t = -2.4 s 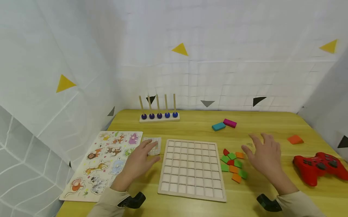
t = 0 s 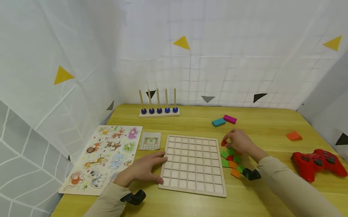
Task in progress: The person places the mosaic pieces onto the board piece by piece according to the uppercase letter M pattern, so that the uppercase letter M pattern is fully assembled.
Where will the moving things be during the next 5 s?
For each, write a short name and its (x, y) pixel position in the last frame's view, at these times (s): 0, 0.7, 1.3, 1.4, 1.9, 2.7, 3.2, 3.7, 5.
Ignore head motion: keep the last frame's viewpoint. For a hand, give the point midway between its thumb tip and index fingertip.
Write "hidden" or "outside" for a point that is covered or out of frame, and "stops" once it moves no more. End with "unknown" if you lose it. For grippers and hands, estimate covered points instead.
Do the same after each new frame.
red quarter-circle mosaic piece: (223, 143) (192, 146) (180, 150) stops
green square mosaic piece: (231, 151) (231, 151) (231, 151) (231, 151) (231, 151) (231, 151) (230, 150) (230, 146) (226, 144)
right hand: (228, 144) (197, 147) (185, 151) (185, 151) (185, 153) (221, 142) (235, 151) (235, 147) (230, 146)

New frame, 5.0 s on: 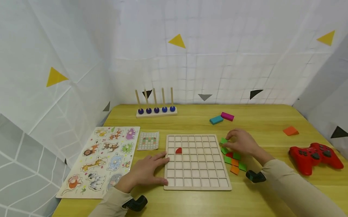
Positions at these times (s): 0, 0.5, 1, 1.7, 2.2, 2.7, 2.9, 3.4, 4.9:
green square mosaic piece: (224, 141) (208, 146) (189, 151) (186, 150) stops
orange square mosaic piece: (236, 147) (236, 147) (236, 147) (236, 147) (236, 147) (236, 147) (236, 147) (235, 146) (220, 147)
right hand: (229, 144) (213, 148) (194, 152) (191, 151) (192, 150) (235, 145) (247, 147) (240, 145) (225, 149)

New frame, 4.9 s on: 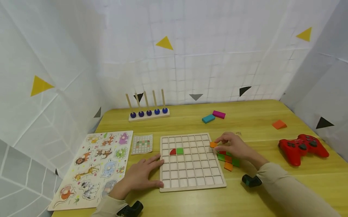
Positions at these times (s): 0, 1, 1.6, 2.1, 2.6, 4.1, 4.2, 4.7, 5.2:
orange square mosaic piece: (213, 145) (187, 150) stops
green square mosaic piece: (218, 148) (218, 148) (218, 148) (218, 148) (218, 148) (219, 146) (220, 146) (217, 143) (205, 148)
right hand: (219, 147) (192, 151) (191, 150) (207, 141) (225, 147) (225, 145) (225, 145) (223, 144) (211, 149)

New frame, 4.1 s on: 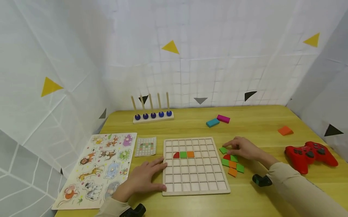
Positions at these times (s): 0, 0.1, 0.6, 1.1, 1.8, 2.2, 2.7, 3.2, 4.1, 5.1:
green square mosaic piece: (223, 150) (224, 150) (222, 148) (209, 152) (200, 154) stops
red quarter-circle mosaic piece: (227, 157) (227, 157) (227, 157) (227, 157) (227, 157) (227, 157) (227, 157) (227, 157) (224, 149) (215, 150)
right hand: (229, 149) (230, 150) (228, 149) (215, 154) (206, 154) (204, 154) (204, 154) (229, 147) (228, 150) (217, 153)

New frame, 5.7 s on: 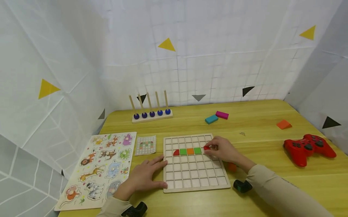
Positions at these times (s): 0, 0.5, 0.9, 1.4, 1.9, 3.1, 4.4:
green square mosaic piece: hidden hidden hidden hidden hidden (236, 150) (225, 144)
wooden grid mosaic board: (194, 162) (194, 162) (194, 162) (194, 162) (194, 162) (194, 162) (199, 157)
left hand: (172, 173) (172, 173) (171, 173) (172, 173) (171, 173) (173, 171) (178, 170)
right hand: (209, 150) (207, 151) (208, 151) (209, 152) (209, 152) (241, 148) (229, 147)

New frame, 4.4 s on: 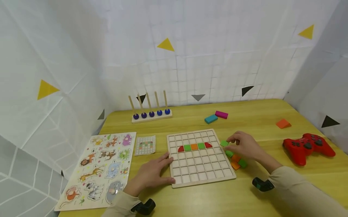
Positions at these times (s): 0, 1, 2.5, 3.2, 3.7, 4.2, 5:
green square mosaic piece: (225, 143) (185, 151) (181, 154) stops
orange square mosaic piece: (236, 158) (236, 158) (236, 158) (236, 158) (236, 158) (242, 152) (243, 152)
right hand: (229, 146) (190, 153) (186, 156) (205, 146) (239, 154) (246, 152) (248, 155)

